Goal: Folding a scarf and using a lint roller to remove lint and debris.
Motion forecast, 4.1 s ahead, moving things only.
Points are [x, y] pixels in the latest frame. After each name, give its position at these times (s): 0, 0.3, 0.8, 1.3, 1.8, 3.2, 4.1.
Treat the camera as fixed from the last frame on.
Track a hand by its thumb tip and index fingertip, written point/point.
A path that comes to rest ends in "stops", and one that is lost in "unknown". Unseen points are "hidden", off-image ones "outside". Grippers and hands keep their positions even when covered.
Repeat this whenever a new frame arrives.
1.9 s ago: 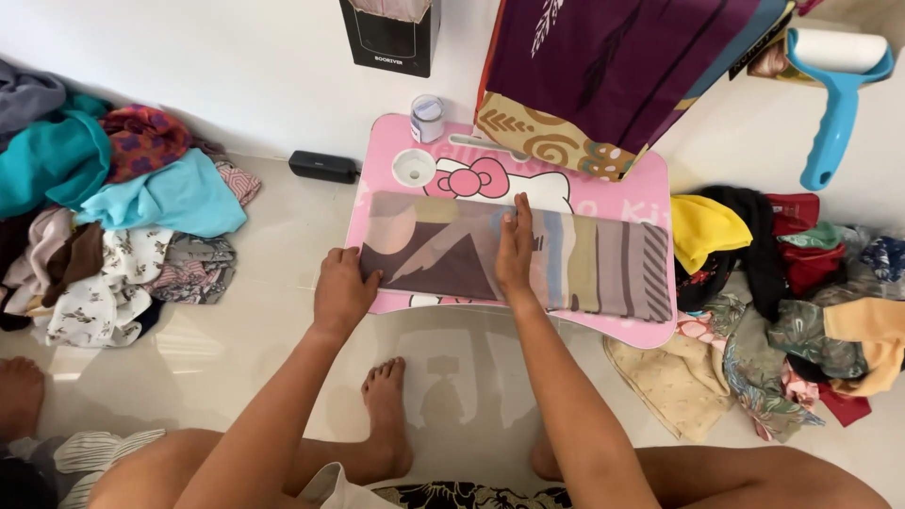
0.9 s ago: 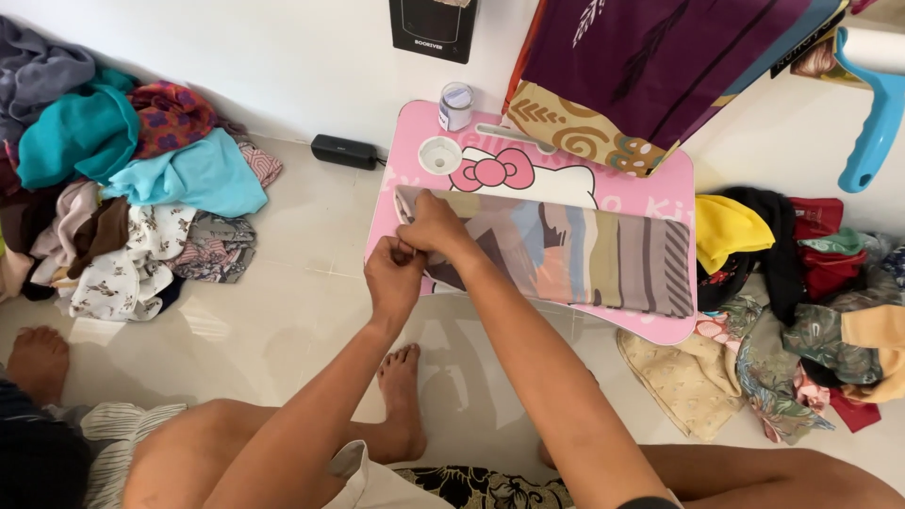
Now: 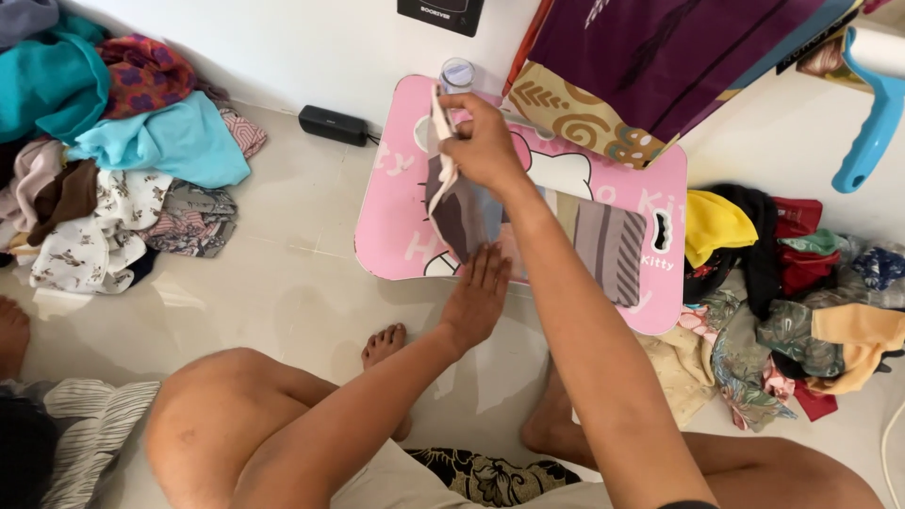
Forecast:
patterned grey-purple scarf: [512, 226] [530, 215] [525, 221] [514, 208] [518, 211] [517, 216] [530, 216]
left hand: [494, 299]/[505, 261] [484, 303]/[499, 262] [460, 293]/[474, 253] [451, 283]/[471, 245] [451, 288]/[476, 249] [451, 281]/[471, 249] [540, 322]/[553, 309]
right hand: [446, 147]/[440, 101] [528, 161]/[525, 120] [563, 243]/[569, 217] [567, 224]/[571, 193] [580, 232]/[583, 203] [577, 240]/[579, 215] [542, 213]/[554, 175]

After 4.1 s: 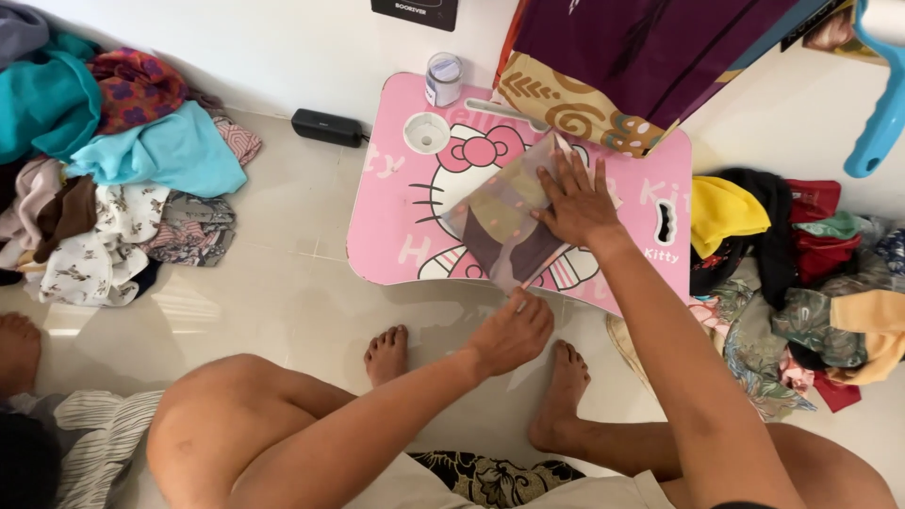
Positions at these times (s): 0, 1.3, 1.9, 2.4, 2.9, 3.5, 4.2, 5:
patterned grey-purple scarf: [516, 215] [540, 202] [554, 218] [554, 218] [554, 218] [516, 217] stops
blue lint roller: [888, 78] [888, 78] [888, 78] [888, 78] [888, 78] outside hidden [547, 193]
left hand: [532, 323]/[545, 309] [525, 292]/[493, 249] [608, 407]/[625, 389] unknown
right hand: [532, 210]/[543, 170] [555, 244]/[576, 217] [612, 287]/[599, 230] [700, 251]/[724, 182] [750, 212]/[772, 174] [788, 121]/[849, 95] [873, 141]/outside [565, 228]/[570, 206]

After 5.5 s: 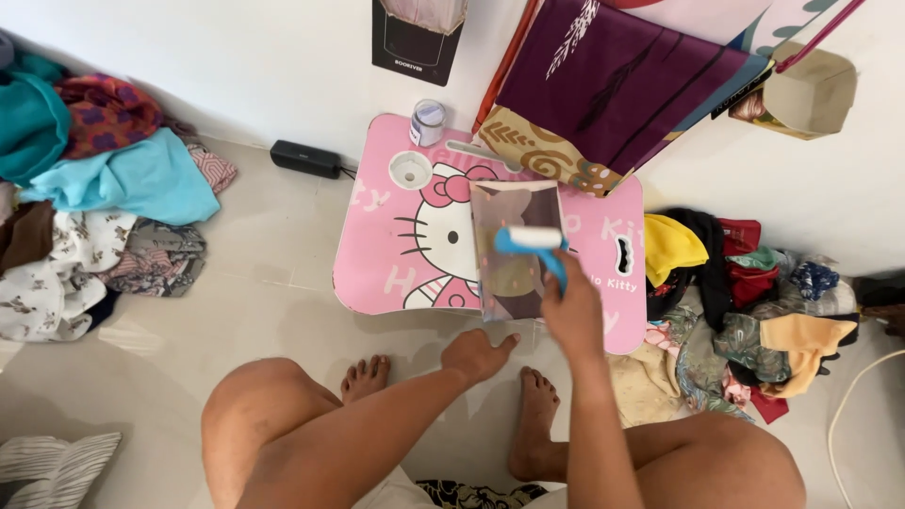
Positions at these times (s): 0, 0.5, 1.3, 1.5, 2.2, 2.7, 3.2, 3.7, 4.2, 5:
patterned grey-purple scarf: [518, 257] [522, 252] [522, 254] [512, 259] [502, 245] [517, 259] [511, 256] stops
blue lint roller: [537, 249] [490, 230] [491, 253] [491, 211] [551, 287] [611, 264] [564, 279] [545, 204] [546, 222] [515, 208]
left hand: [515, 334]/[489, 359] [494, 319]/[497, 333] [492, 318]/[497, 335] [481, 311]/[484, 327] [447, 291]/[453, 315] [515, 350]/[496, 360] [523, 366]/[543, 329] [536, 357]/[561, 312] [528, 358]/[566, 314] [514, 367]/[553, 316]
right hand: [551, 280]/[552, 253] [507, 255]/[506, 235] [506, 275]/[507, 255] [513, 227]/[508, 207] [585, 296]/[565, 280] [622, 276]/[609, 253] [575, 290]/[573, 278] [556, 225]/[555, 212] [554, 249]/[551, 235] [528, 239]/[525, 223]

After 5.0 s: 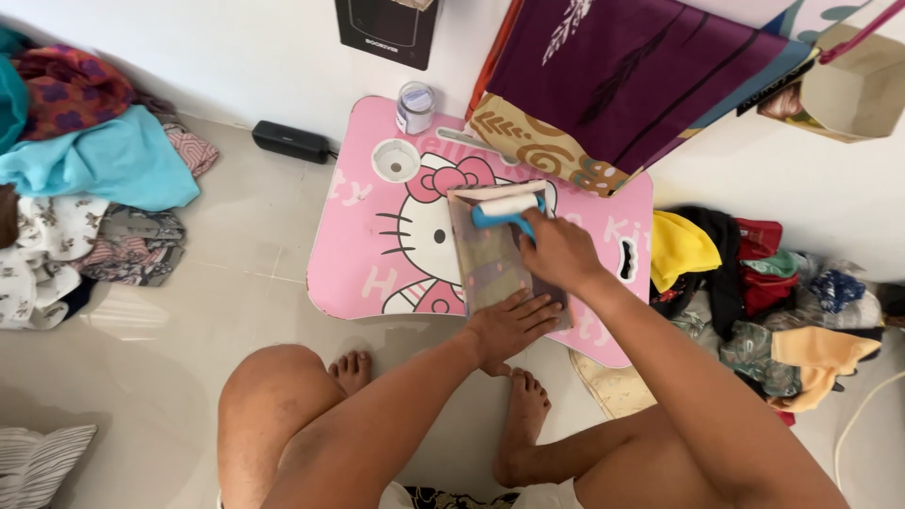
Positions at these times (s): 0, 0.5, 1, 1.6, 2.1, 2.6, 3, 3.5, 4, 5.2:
patterned grey-purple scarf: [506, 259] [508, 246] [505, 260] [512, 256] [512, 259] [501, 251] [493, 244] [501, 243] [500, 249] [502, 253]
blue lint roller: [512, 213] [487, 266] [482, 201] [530, 195] [547, 237] [552, 216] [537, 247] [596, 275] [553, 295] [548, 265]
left hand: [509, 371]/[553, 320] [507, 345]/[541, 321] [506, 344]/[550, 315] [515, 338]/[550, 313] [511, 338]/[550, 314] [470, 334]/[501, 295] [462, 316]/[463, 270] [488, 353]/[512, 319] [513, 373]/[543, 335] [517, 375]/[540, 334]
right hand: [528, 240]/[527, 221] [507, 281]/[507, 269] [499, 224]/[504, 210] [549, 219]/[551, 204] [564, 259]/[565, 242] [578, 237]/[567, 214] [570, 264]/[550, 244] [613, 311]/[606, 279] [557, 326]/[562, 304] [550, 294]/[557, 273]

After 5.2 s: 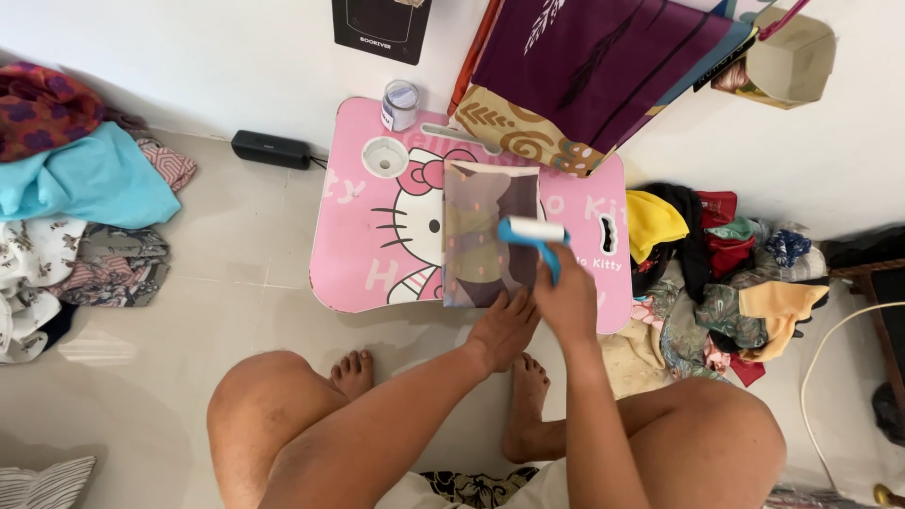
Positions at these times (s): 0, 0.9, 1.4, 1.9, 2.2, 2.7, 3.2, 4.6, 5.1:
blue lint roller: [537, 239] [531, 268] [526, 190] [527, 259] [521, 186] [526, 246] [520, 180] [528, 189] [527, 250]
right hand: [542, 265]/[545, 246] [535, 291]/[537, 272] [532, 213]/[534, 196] [532, 278]/[537, 261] [530, 205]/[530, 191] [532, 271]/[537, 253] [525, 204]/[528, 184] [532, 213]/[536, 196] [538, 268]/[537, 256]

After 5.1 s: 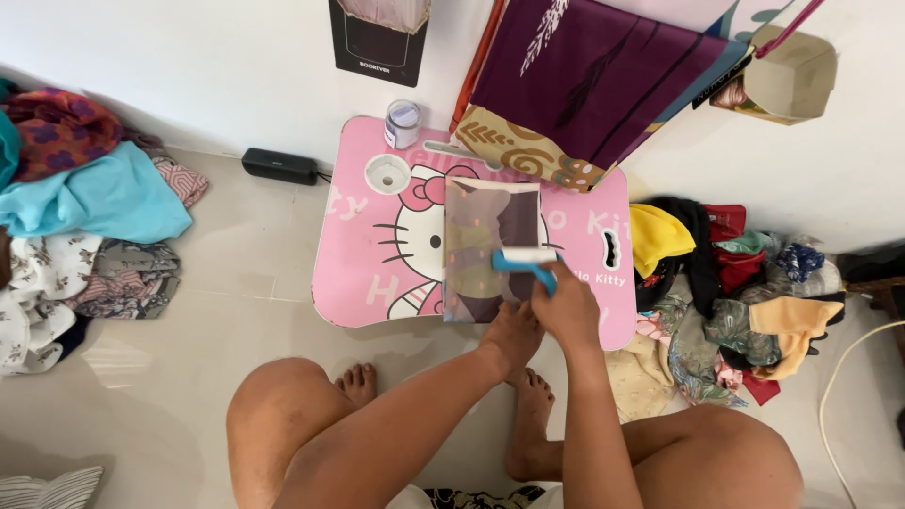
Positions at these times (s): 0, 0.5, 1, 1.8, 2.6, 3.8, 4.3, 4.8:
patterned grey-purple scarf: [492, 250] [490, 250] [492, 248] [493, 247] [479, 253] [488, 246] [469, 230] [452, 226]
blue lint roller: [529, 264] [531, 243] [515, 205] [515, 197] [453, 204] [477, 212] [555, 213] [579, 221]
left hand: [507, 359]/[535, 320] [505, 362]/[539, 318] [507, 363]/[539, 316] [516, 355]/[541, 316] [484, 363]/[501, 309] [474, 347]/[500, 303] [463, 314]/[453, 276] [486, 273]/[465, 236]
right hand: [540, 282]/[539, 269] [548, 254]/[546, 242] [532, 216]/[531, 205] [533, 206]/[531, 196] [474, 215]/[474, 203] [497, 224]/[498, 211] [588, 222]/[578, 205] [615, 234]/[605, 214]

